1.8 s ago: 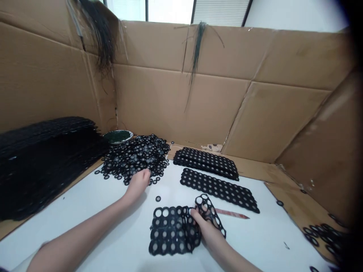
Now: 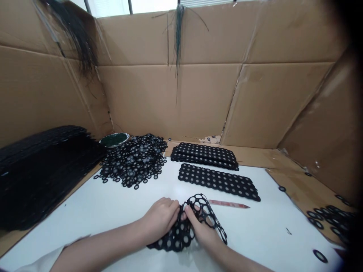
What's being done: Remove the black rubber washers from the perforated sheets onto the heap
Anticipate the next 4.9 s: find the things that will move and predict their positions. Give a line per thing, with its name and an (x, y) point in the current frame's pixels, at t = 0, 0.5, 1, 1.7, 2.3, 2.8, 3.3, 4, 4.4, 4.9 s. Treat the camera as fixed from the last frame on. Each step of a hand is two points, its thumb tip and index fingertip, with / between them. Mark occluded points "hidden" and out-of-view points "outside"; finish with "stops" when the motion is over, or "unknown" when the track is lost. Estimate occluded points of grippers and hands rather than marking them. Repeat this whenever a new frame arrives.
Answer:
black perforated rubber sheet: (190, 225) (188, 211) (199, 215) (198, 210) (198, 212) (198, 211) (192, 210) (191, 224) (180, 261) (186, 245)
left hand: (180, 209)/(178, 216) (133, 161)/(133, 160) (181, 220)/(178, 223) (181, 226)/(175, 228) (183, 225)/(179, 231) (149, 180)/(149, 189) (136, 165)/(132, 161) (165, 205)/(173, 199) (158, 198)/(168, 192) (156, 201)/(171, 191)

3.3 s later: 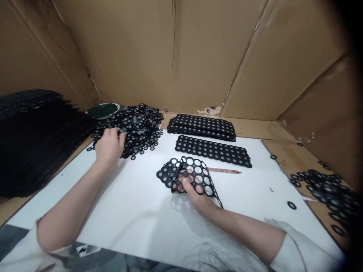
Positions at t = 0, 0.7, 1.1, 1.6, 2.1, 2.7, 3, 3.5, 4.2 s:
black perforated rubber sheet: (187, 176) (186, 188) (176, 215) (181, 203) (180, 204) (176, 205) (176, 207) (175, 205) (165, 202)
left hand: (128, 137)/(123, 132) (161, 173)/(169, 167) (153, 167)/(164, 162) (152, 170)/(167, 161) (160, 169)/(165, 167) (165, 174)/(168, 167) (158, 160)/(161, 161) (166, 177)/(168, 178) (157, 165)/(161, 167)
right hand: (185, 179)/(178, 178) (215, 225)/(203, 233) (177, 180)/(177, 183) (173, 171)/(173, 170) (173, 170)/(174, 172) (173, 171)/(173, 174) (173, 172)/(172, 175) (169, 176)/(171, 179) (168, 177)/(168, 183)

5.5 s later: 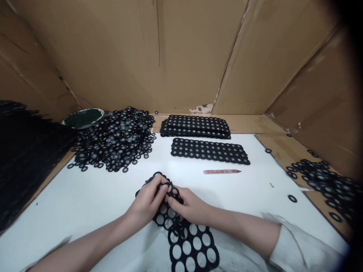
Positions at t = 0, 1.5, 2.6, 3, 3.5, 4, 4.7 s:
left hand: (168, 187)/(169, 190) (163, 191)/(163, 195) (162, 186)/(161, 189) (164, 184)/(165, 192) (142, 164)/(141, 171) (153, 170)/(154, 161) (144, 162)/(145, 161)
right hand: (169, 198)/(166, 202) (169, 198)/(166, 196) (171, 187)/(172, 194) (169, 188)/(166, 193) (171, 187)/(175, 191) (169, 194)/(172, 190) (171, 196)/(174, 191)

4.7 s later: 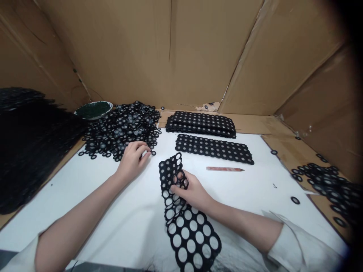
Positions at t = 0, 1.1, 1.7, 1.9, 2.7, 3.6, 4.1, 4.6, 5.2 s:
left hand: (149, 154)/(150, 153) (144, 154)/(146, 162) (172, 184)/(174, 179) (172, 182)/(174, 179) (164, 170)/(167, 171) (173, 180)/(174, 181) (171, 179)/(172, 184) (168, 177)/(169, 178) (171, 183)/(175, 179)
right hand: (173, 186)/(177, 183) (172, 185)/(169, 185) (174, 180)/(177, 181) (174, 180)/(179, 181) (173, 187)/(174, 187) (178, 188)/(173, 189) (174, 182)/(174, 183) (175, 181)/(175, 183) (174, 182)/(173, 186)

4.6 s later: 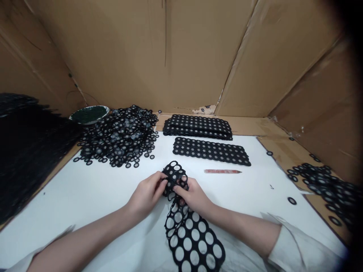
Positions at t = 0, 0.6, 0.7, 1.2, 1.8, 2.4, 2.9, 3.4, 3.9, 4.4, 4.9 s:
black perforated rubber sheet: (187, 222) (189, 224) (189, 224) (189, 225) (187, 222) (186, 224) (186, 225) (187, 227) (188, 230) stops
left hand: (166, 182)/(168, 183) (170, 188)/(173, 184) (170, 188)/(174, 185) (158, 171)/(162, 179) (168, 183)/(172, 183) (143, 160)/(146, 166) (167, 180)/(168, 179) (170, 189)/(173, 182) (170, 184)/(173, 185) (158, 170)/(159, 168) (136, 154)/(136, 148)
right hand: (173, 186)/(173, 188) (172, 186)/(172, 191) (172, 187)/(172, 190) (171, 188)/(168, 187) (174, 182)/(174, 180) (172, 188)/(170, 186) (172, 188)/(165, 194) (172, 191)/(168, 199) (173, 186)/(171, 188) (174, 186)/(172, 186) (175, 184)/(174, 185)

